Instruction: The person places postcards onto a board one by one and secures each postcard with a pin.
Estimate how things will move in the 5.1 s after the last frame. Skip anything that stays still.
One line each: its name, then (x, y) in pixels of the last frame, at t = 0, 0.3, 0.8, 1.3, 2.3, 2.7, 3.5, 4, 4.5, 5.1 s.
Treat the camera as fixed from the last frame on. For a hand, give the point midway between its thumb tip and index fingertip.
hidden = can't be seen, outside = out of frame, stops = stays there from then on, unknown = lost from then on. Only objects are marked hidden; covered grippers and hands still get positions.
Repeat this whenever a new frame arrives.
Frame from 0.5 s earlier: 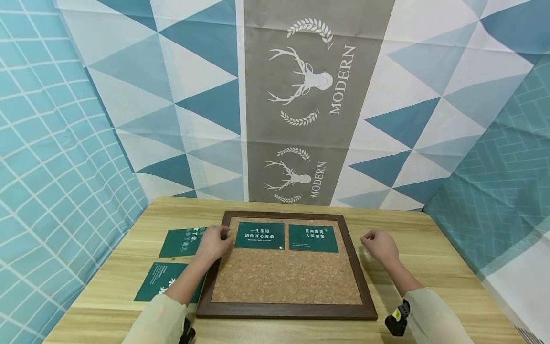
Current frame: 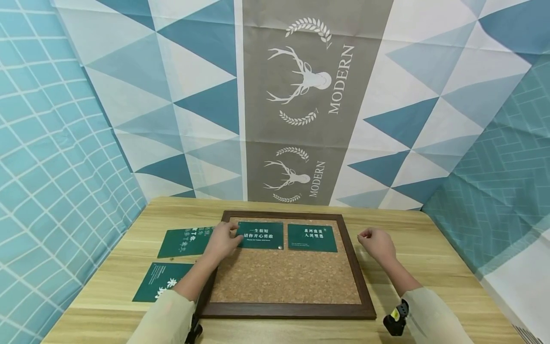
small metal thumbtack: (358, 236) (357, 235) (354, 236) (351, 237) (341, 240) (339, 242) (335, 247) (333, 247) (332, 246) hidden
left hand: (235, 233) (242, 231) (254, 231) (265, 233) (282, 240) (287, 242) (294, 247) stops
right hand: (357, 240) (356, 239) (353, 239) (349, 241) (339, 244) (338, 246) (332, 251) (331, 252) (330, 252) (335, 253)

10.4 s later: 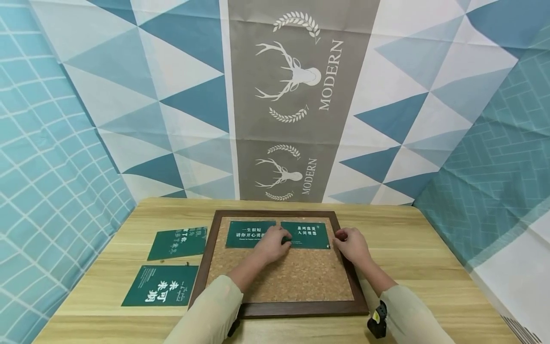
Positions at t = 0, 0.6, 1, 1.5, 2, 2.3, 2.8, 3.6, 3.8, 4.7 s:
left hand: (286, 243) (276, 240) (267, 240) (253, 238) (231, 236) (217, 235) (197, 235) (161, 242) (154, 244) (152, 245)

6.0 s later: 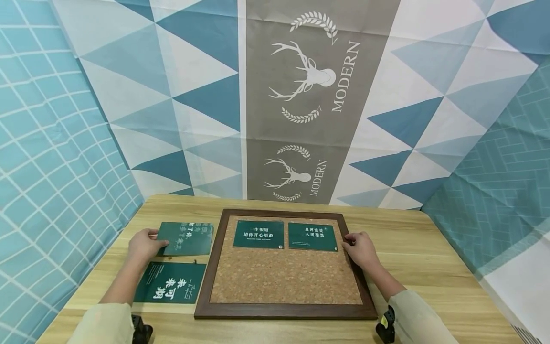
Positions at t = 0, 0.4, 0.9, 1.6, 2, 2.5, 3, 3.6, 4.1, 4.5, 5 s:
green postcard with faded Chinese lettering: (184, 239) (182, 237) (178, 233) (181, 231) (186, 233) (193, 233) (199, 237) (205, 240) (212, 244) (220, 248) (230, 254)
left hand: (152, 238) (147, 234) (143, 231) (145, 229) (151, 231) (159, 231) (165, 234) (171, 237) (178, 240) (186, 244) (196, 248)

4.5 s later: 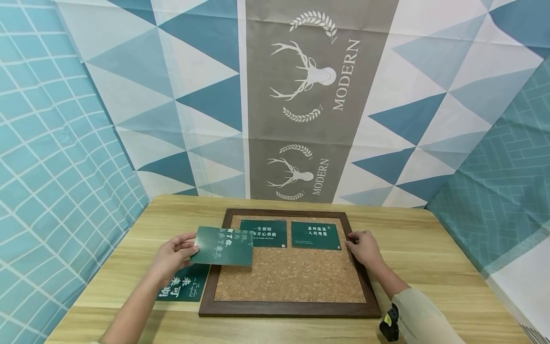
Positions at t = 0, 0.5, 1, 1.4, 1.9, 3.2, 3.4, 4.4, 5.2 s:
green postcard with faded Chinese lettering: (223, 247) (232, 252) (239, 254) (245, 257) (255, 262) (264, 272) stops
left hand: (190, 243) (200, 247) (207, 248) (214, 250) (224, 254) (235, 267) (235, 269) (235, 272) (222, 266)

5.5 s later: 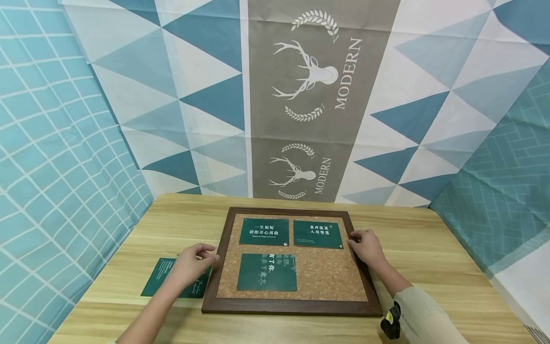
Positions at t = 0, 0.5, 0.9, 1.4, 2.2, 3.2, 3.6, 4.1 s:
left hand: (209, 256) (188, 252) (180, 250) (173, 251) (170, 256) stops

